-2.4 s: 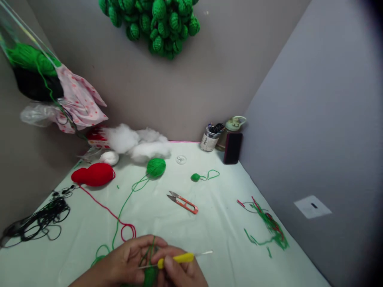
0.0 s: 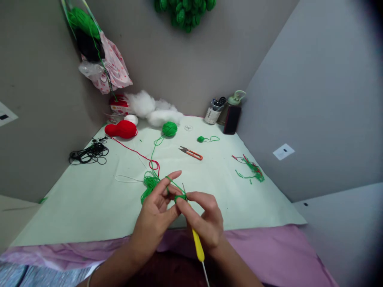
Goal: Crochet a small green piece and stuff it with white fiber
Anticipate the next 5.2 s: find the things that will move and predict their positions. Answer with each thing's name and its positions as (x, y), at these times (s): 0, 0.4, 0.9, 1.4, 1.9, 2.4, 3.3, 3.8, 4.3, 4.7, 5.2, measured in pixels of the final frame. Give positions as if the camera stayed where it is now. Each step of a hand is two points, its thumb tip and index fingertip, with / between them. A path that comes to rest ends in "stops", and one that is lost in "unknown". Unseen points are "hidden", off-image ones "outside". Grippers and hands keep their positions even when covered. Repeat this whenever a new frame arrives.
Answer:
yellow-handled crochet hook: (196, 238) (220, 197) (221, 195) (226, 200) (232, 204) (235, 209) (223, 191) (208, 230) (223, 203) (228, 194) (225, 190)
small green crochet piece: (180, 199) (187, 197) (191, 198) (182, 197) (184, 197) (185, 196) (191, 200) (186, 199) (190, 200) (186, 197) (187, 200)
loose green yarn bundle: (150, 186) (150, 186) (150, 186) (150, 186) (150, 186) (150, 186) (150, 186) (150, 186) (173, 219) stops
left hand: (187, 197)/(181, 173) (194, 193)/(191, 175) (192, 192)/(192, 175) (190, 196)/(188, 180) (192, 196)/(189, 180) (190, 192)/(191, 177) (192, 196)/(194, 183) (193, 198)/(190, 179) (197, 197)/(193, 178) (191, 194)/(193, 181) (193, 199)/(193, 183)
right hand: (187, 208)/(176, 202) (201, 191)/(193, 192) (206, 190)/(198, 192) (205, 197)/(195, 198) (209, 199)/(200, 199) (208, 198)/(198, 197) (208, 188)/(201, 192) (195, 205)/(186, 201) (200, 196)/(192, 195) (209, 190)/(200, 193) (211, 188)/(202, 194)

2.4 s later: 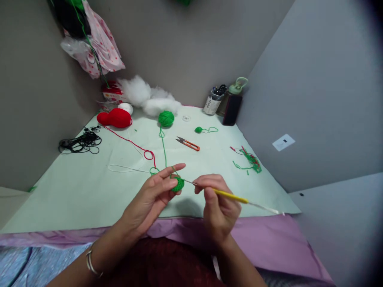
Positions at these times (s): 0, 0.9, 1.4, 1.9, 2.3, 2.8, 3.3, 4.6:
yellow-handled crochet hook: (229, 196) (218, 178) (200, 217) (217, 191) (222, 182) (219, 178) (198, 223) (221, 180)
loose green yarn bundle: (154, 172) (154, 172) (154, 172) (168, 207) (169, 208) (168, 207) hidden hidden
left hand: (183, 180)/(185, 166) (185, 184)/(188, 171) (186, 186)/(184, 167) (190, 185)/(187, 166) (184, 182)/(187, 170) stops
right hand: (201, 186)/(190, 185) (202, 176)/(194, 180) (188, 194)/(178, 189) (193, 184)/(185, 183) (202, 178)/(193, 181) (205, 176)/(195, 182) (188, 195)/(179, 189) (205, 179)/(195, 182)

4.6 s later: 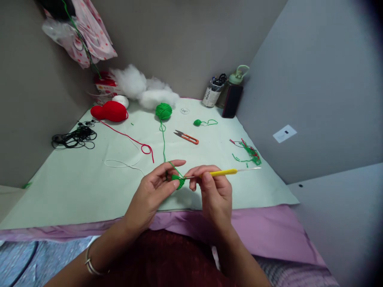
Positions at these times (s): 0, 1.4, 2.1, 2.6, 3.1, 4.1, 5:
yellow-handled crochet hook: (220, 173) (211, 177) (221, 180) (225, 187) (194, 207) (217, 174) (215, 174)
right hand: (203, 172)/(193, 176) (196, 171)/(189, 173) (201, 178)/(189, 178) (200, 179)/(190, 177) (185, 185)/(176, 180) (199, 174)/(190, 178) (199, 172)/(191, 175)

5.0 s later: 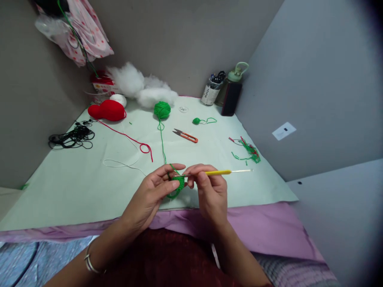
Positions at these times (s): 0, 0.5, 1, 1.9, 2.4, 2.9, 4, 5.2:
yellow-handled crochet hook: (214, 173) (196, 210) (215, 181) (220, 168) hidden hidden (224, 173) (201, 213)
small green crochet piece: (179, 183) (176, 179) (180, 180) (184, 177) (246, 174) (278, 169) (191, 184) (181, 181)
loose green yarn bundle: (173, 194) (174, 192) (175, 191) (171, 183) (185, 186) (104, 135) (110, 137) (110, 137)
left hand: (184, 179)/(185, 167) (182, 179)/(180, 161) (187, 179)/(185, 164) (183, 186)/(192, 175) (164, 198)/(171, 191) (101, 113)/(119, 110) (190, 183)/(195, 161) (190, 181)/(183, 155)
right hand: (198, 171)/(190, 174) (185, 187)/(176, 183) (191, 177)/(183, 174) (204, 166)/(197, 169) (254, 156)/(246, 162) (284, 156)/(284, 159) (208, 171)/(201, 173) (188, 189)/(178, 184)

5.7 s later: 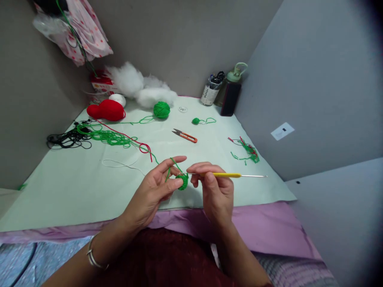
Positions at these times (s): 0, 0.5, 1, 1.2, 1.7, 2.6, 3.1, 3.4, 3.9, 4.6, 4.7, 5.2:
yellow-handled crochet hook: (223, 175) (226, 172) (232, 181) (219, 182) (217, 179) (198, 211) (215, 186) (228, 184) (219, 172) (223, 184) (220, 194) (219, 177)
left hand: (187, 179)/(186, 157) (185, 178)/(184, 159) (184, 175)/(185, 158) (189, 180)/(189, 161) (185, 174)/(186, 162) (187, 179)/(186, 160) (188, 177)/(185, 160) (185, 173)/(188, 165) (186, 176)/(188, 166) (184, 180)/(186, 169) (186, 180)/(186, 168) (186, 177)/(188, 164)
right hand: (206, 171)/(195, 172) (209, 171)/(198, 175) (208, 177)/(198, 176) (197, 176)/(188, 175) (200, 173)/(192, 174) (186, 187)/(178, 182) (190, 182)/(183, 176) (202, 177)/(195, 175) (206, 170)/(196, 173) (202, 180)/(191, 180) (196, 188)/(186, 183) (202, 174)/(194, 175)

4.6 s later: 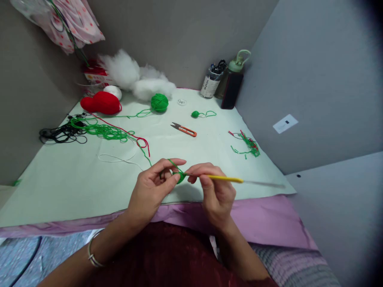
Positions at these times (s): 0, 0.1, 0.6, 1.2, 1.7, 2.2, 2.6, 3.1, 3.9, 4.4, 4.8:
yellow-handled crochet hook: (224, 179) (221, 189) (220, 171) (220, 170) (221, 165) (195, 210) (215, 174) (217, 163) (229, 175) (217, 164) (225, 183)
left hand: (183, 174)/(185, 163) (185, 174)/(185, 162) (185, 171)/(187, 158) (185, 172)/(185, 158) (184, 174)/(185, 161) (186, 173)/(183, 155) (186, 174)/(187, 162) (188, 180)/(191, 162) (183, 170)/(186, 158) (187, 178)/(187, 161) (185, 176)/(184, 159)
right hand: (201, 175)/(190, 175) (195, 182)/(185, 178) (202, 168)/(193, 169) (202, 167)/(193, 168) (207, 164)/(197, 168) (183, 183)/(175, 178) (199, 169)/(189, 170) (208, 160)/(201, 168) (206, 170)/(197, 168) (205, 162)/(197, 168) (201, 177)/(190, 176)

